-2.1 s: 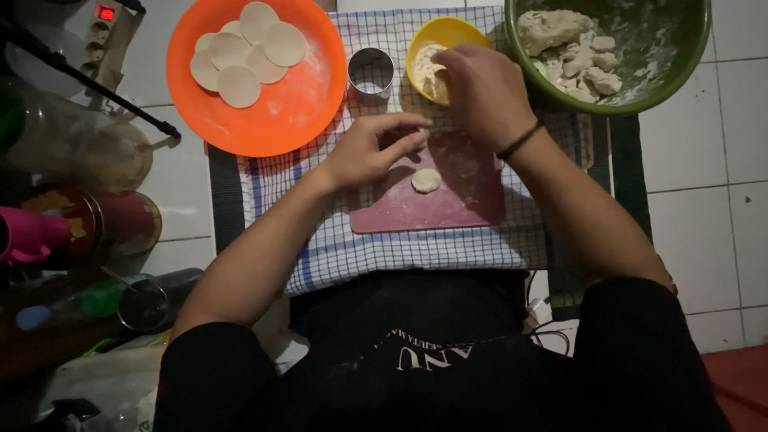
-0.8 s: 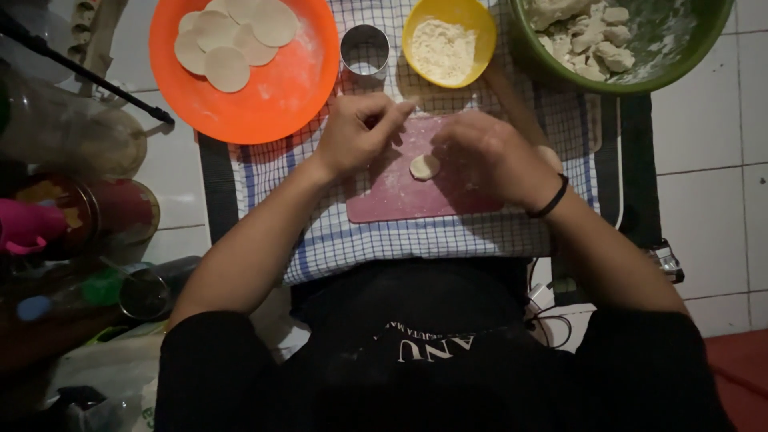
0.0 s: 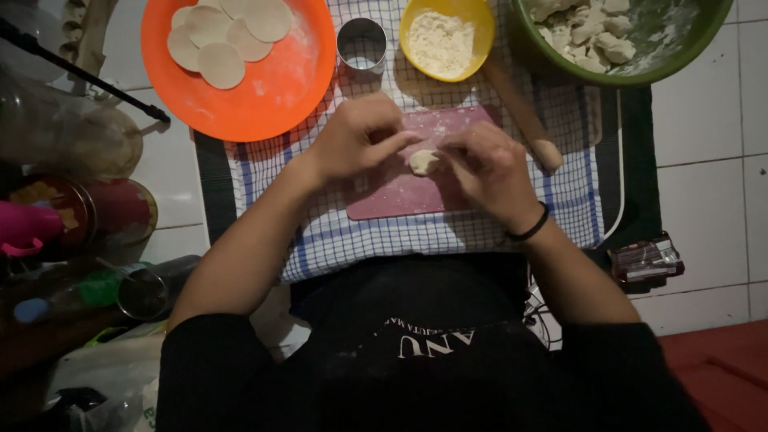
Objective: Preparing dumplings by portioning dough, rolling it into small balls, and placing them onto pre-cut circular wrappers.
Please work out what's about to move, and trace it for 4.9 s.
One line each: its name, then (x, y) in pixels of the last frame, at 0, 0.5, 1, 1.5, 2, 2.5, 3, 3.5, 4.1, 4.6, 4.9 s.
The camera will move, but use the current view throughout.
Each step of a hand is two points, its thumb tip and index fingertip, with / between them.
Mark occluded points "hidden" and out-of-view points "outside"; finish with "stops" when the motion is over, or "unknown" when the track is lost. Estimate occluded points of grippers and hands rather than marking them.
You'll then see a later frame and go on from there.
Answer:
small piece of dough: (422, 162) (422, 162) (423, 170) (393, 92) (395, 100) (405, 102) (398, 100) (399, 100) (406, 112) (412, 126) (416, 114)
left hand: (413, 138)/(402, 140) (429, 168)/(428, 144) (422, 186)/(429, 168) (404, 104)/(398, 94) (407, 111)/(401, 101) (413, 115)/(412, 101) (404, 108)/(404, 99) (407, 107)/(405, 98) (413, 118)/(409, 117) (416, 130)/(416, 103) (405, 102)/(410, 87)
right hand: (438, 149)/(443, 154) (457, 94)/(459, 88) (459, 63)/(464, 66) (456, 120)/(446, 119) (403, 235)/(413, 170) (425, 168)/(444, 115) (399, 203)/(426, 134) (437, 178)/(463, 119) (419, 204)/(425, 155) (410, 151)/(416, 77) (411, 125)/(401, 100)

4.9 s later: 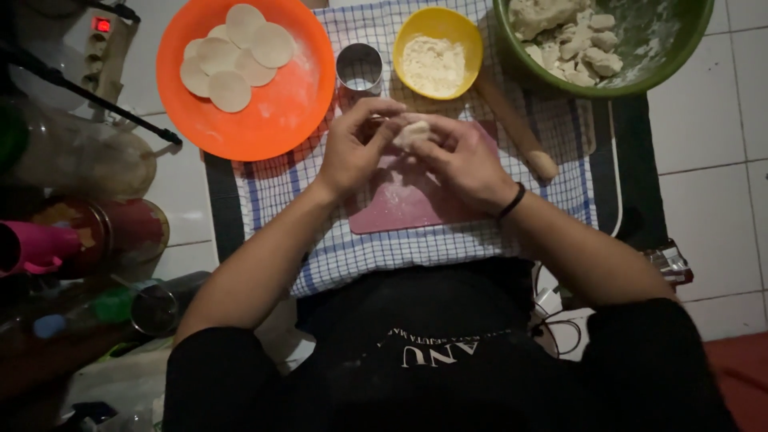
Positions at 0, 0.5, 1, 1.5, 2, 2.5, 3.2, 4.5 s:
small piece of dough: (413, 133) (415, 149) (407, 147) (409, 150) (399, 141) (404, 145) stops
left hand: (402, 122)/(407, 108) (392, 114)/(400, 109) (389, 114)/(397, 108) (392, 115)/(399, 109) (387, 109)/(395, 103) stops
right hand: (409, 144)/(399, 121) (410, 151)/(397, 144) (411, 140)/(389, 138) (407, 154)/(391, 148) (407, 144)/(382, 126) (406, 157)/(387, 139) (410, 165)/(389, 137) (404, 159)/(390, 147)

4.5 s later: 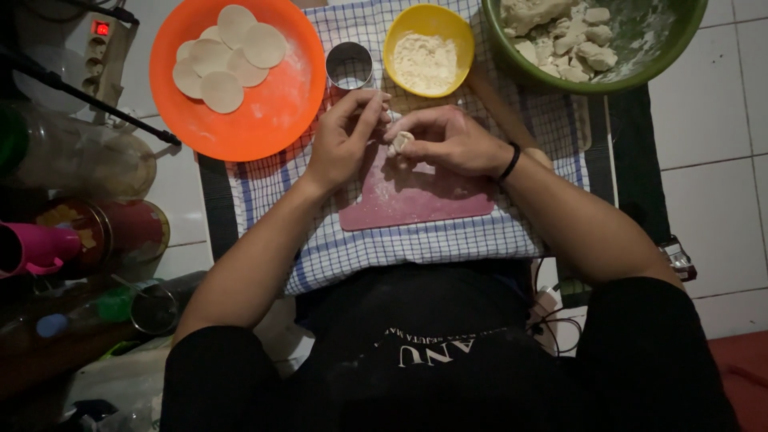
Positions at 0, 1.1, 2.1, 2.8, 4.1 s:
small piece of dough: (402, 142) (394, 144) (406, 137) (400, 129) (401, 126)
right hand: (400, 151)/(386, 139) (403, 167)/(385, 131) (398, 147)/(388, 150) (401, 132)/(377, 119) (404, 135)/(383, 110)

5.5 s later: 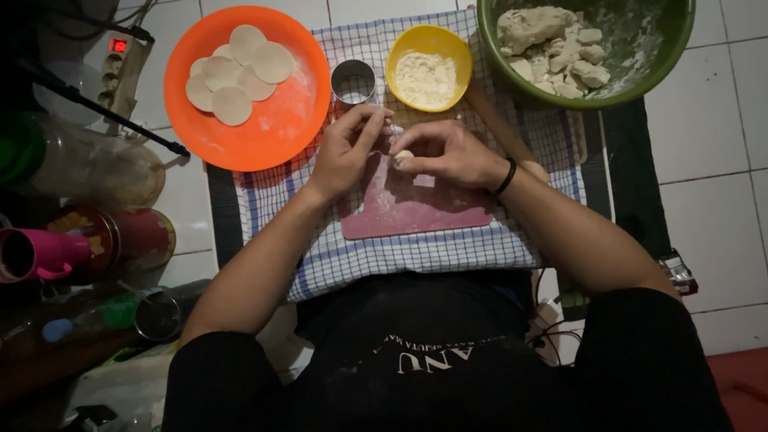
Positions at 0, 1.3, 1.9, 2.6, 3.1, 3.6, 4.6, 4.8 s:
small piece of dough: (403, 157) (400, 145) (401, 146) (400, 144) (395, 148) (406, 125) stops
left hand: (379, 115)/(392, 115) (383, 115)/(395, 113) (382, 116)/(394, 113) (380, 117)/(393, 114) (380, 116)/(393, 114) (382, 118)/(392, 117) (398, 133)/(395, 123) (398, 133)/(394, 124)
right hand: (402, 169)/(393, 151) (399, 160)/(384, 135) (396, 154)/(384, 142) (398, 156)/(384, 137) (400, 158)/(384, 132) (413, 129)/(397, 116) (418, 120)/(403, 110) (418, 122)/(404, 113)

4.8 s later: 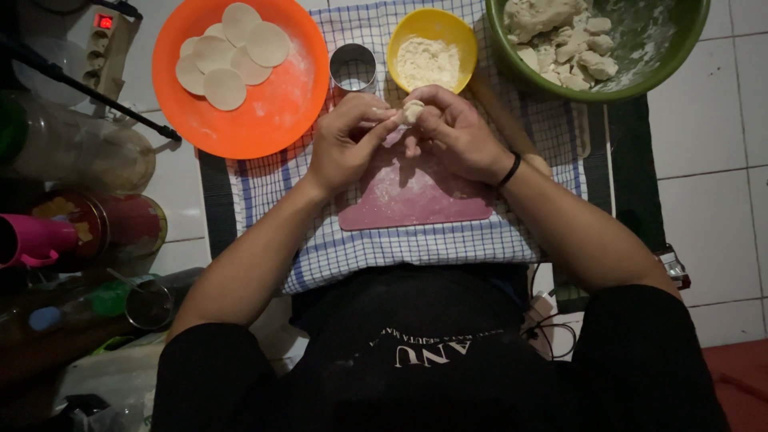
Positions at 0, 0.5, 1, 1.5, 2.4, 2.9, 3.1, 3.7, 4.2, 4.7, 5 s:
left hand: (400, 123)/(397, 113) (404, 125)/(398, 121) (401, 124)/(396, 123) (388, 110)/(392, 122) (392, 110)/(393, 140) (392, 121)/(400, 136) (397, 127)/(395, 141) (390, 119)/(400, 133) (393, 119)/(403, 137) (390, 110)/(414, 115) (386, 111)/(398, 94)

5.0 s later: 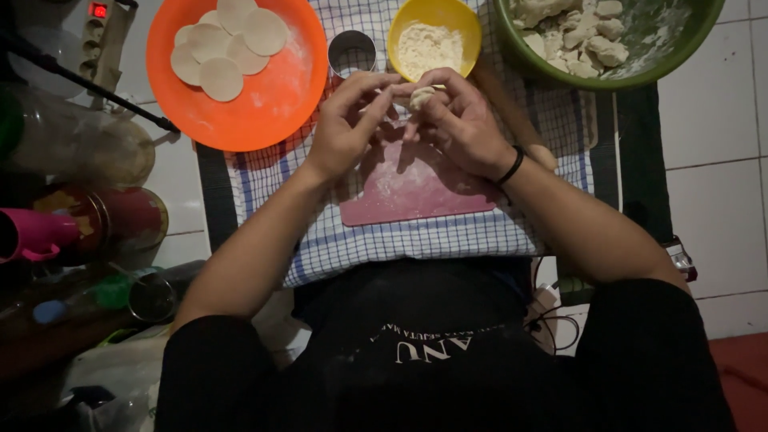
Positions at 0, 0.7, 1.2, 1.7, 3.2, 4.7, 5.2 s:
small piece of dough: (422, 98) (421, 99) (422, 101) (419, 105) (420, 106) (395, 117) (383, 103)
left hand: (388, 99)/(400, 81) (388, 112)/(403, 90) (389, 115)/(404, 94) (390, 113)/(402, 95) (390, 119)/(403, 103) (409, 125)/(409, 106) (392, 116)/(394, 88)

